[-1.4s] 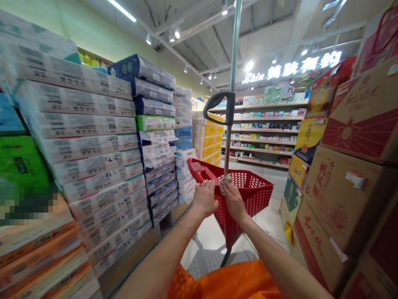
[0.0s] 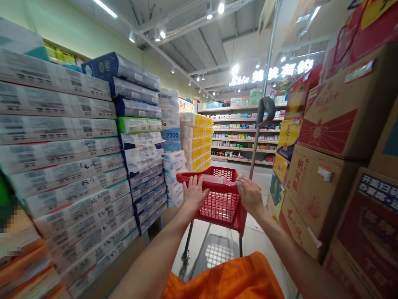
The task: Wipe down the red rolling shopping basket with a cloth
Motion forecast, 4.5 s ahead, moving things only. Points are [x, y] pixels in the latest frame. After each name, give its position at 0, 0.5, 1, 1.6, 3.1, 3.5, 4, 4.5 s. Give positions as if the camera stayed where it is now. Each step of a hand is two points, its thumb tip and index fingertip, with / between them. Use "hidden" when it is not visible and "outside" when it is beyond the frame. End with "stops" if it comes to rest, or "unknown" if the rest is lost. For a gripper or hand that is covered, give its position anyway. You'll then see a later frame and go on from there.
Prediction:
small whitish cloth: [239, 182] [225, 175] [214, 177] [197, 181] [192, 176] [198, 173] [206, 174] [199, 173]
left hand: [207, 187]/[201, 176] [209, 192]/[206, 178] [208, 185]/[209, 173] [196, 181]/[196, 175] [194, 176]/[195, 175] [204, 176]/[205, 173] [213, 178]/[213, 173] [205, 178]/[205, 173]
right hand: [237, 183]/[234, 180] [224, 182]/[222, 175] [216, 175]/[215, 171] [223, 183]/[221, 177] [237, 187]/[234, 177] [239, 189]/[238, 175] stops

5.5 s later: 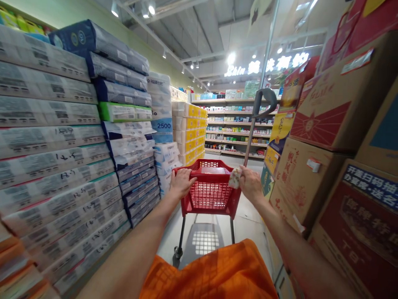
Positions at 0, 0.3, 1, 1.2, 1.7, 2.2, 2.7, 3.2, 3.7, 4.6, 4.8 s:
small whitish cloth: [235, 177] [222, 182] [217, 174] [215, 172] [218, 175] [218, 174] [221, 175] [227, 174] [229, 175] [248, 168] [236, 172]
left hand: [195, 178]/[193, 173] [193, 178]/[190, 172] [189, 179]/[186, 172] [190, 179]/[187, 173] [191, 179]/[189, 173] [193, 180]/[190, 173] [193, 179]/[190, 173] [193, 179]/[191, 173] [194, 179]/[191, 172] [206, 186]/[206, 177] [209, 187]/[203, 177]
right hand: [241, 177]/[237, 170] [226, 180]/[224, 173] unknown

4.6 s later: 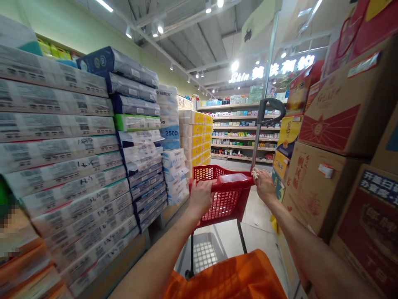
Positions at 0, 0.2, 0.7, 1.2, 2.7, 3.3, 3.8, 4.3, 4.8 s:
red rolling shopping basket: [221, 196] [217, 195] [205, 194] [194, 198] [183, 208] [196, 207] [196, 203] stops
small whitish cloth: [255, 174] [243, 178] [243, 173] [241, 176] [209, 190] [212, 194] [223, 205] [251, 181] [250, 178]
left hand: [213, 192]/[213, 183] [216, 193]/[210, 183] [236, 204]/[230, 185] [215, 207]/[211, 187] [187, 221]/[192, 199] [193, 218]/[197, 197] [224, 215]/[226, 212] [210, 210]/[210, 196] [196, 219]/[197, 199]
right hand: [256, 177]/[252, 171] [246, 181]/[240, 174] [247, 180]/[240, 176] [247, 182]/[240, 177] [211, 192]/[208, 190] [216, 199]/[210, 193] [228, 204]/[224, 196] [250, 190]/[246, 180] [252, 191]/[247, 180]

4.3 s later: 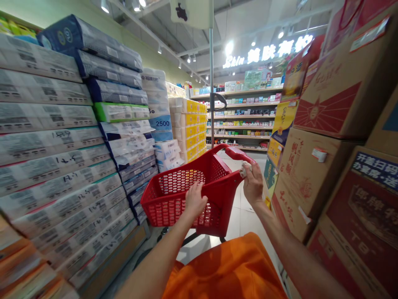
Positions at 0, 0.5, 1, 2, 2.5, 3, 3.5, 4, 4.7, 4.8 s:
small whitish cloth: [245, 169] [244, 167] [218, 177] [152, 211] [150, 221] [159, 222] [178, 215] [196, 193] [217, 199] [222, 180]
left hand: [204, 200]/[204, 187] [190, 210]/[191, 190] [187, 211]/[186, 192] [130, 250]/[131, 226] [153, 224]/[152, 214] [159, 221]/[162, 222] [154, 234]/[158, 221] [180, 225]/[182, 208] [198, 214]/[201, 196] [197, 211]/[199, 193]
right hand: [244, 179]/[240, 169] [246, 179]/[240, 169] [224, 190]/[216, 182] [149, 224]/[142, 222] [160, 220]/[149, 211] [165, 229]/[154, 222] [181, 220]/[173, 216] [201, 208]/[192, 201] [223, 201]/[215, 194] [229, 190]/[222, 181]

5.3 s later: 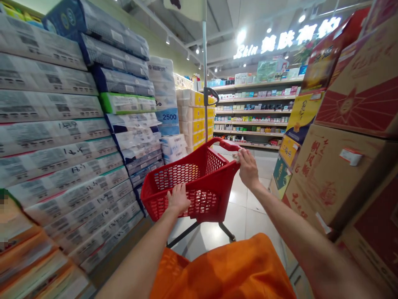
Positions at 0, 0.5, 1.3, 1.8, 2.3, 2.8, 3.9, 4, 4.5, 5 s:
red rolling shopping basket: [190, 184] [193, 187] [201, 193] [200, 193] [205, 194] [216, 197] [217, 198] [216, 198] [209, 197] [210, 199]
small whitish cloth: [239, 155] [237, 157] [223, 173] [213, 182] [215, 184] [211, 185] [183, 199] [183, 199] [164, 199] [169, 200]
left hand: [186, 201]/[185, 184] [188, 203]/[188, 187] [182, 211]/[182, 193] [176, 217]/[176, 196] [181, 216]/[183, 194] [186, 215]/[188, 192] [199, 198]/[204, 190] [202, 199]/[204, 190] [169, 201]/[173, 194] [170, 202]/[172, 195]
right hand: [244, 167]/[238, 157] [234, 162]/[230, 159] [224, 178]/[218, 174] [214, 183]/[212, 184] [221, 185]/[215, 179] [216, 192]/[210, 181] [224, 200]/[219, 191] [224, 201]/[220, 191] [220, 200]/[216, 190] [219, 200]/[214, 189]

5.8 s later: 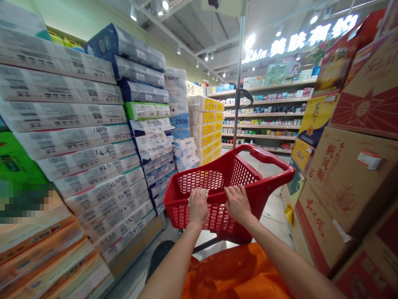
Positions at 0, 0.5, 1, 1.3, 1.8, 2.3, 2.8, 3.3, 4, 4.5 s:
small whitish cloth: [204, 194] [203, 194] [207, 194] [191, 194] [191, 194] [188, 194] [183, 196] [185, 196] [196, 200] [234, 188]
left hand: [204, 195]/[205, 190] [201, 198]/[202, 191] [204, 198]/[206, 191] [194, 198]/[195, 191] [193, 198]/[194, 191] [189, 199]/[191, 191] [184, 199]/[184, 192] [186, 201]/[187, 193] [194, 219]/[194, 197] [195, 212]/[193, 196]
right hand: [228, 199]/[223, 188] [227, 199]/[223, 188] [228, 200]/[224, 188] [227, 200]/[224, 188] [227, 201]/[224, 187] [227, 201]/[225, 187] [228, 201]/[225, 187] [228, 201]/[225, 187] [196, 200]/[197, 193] [234, 188]/[231, 183]

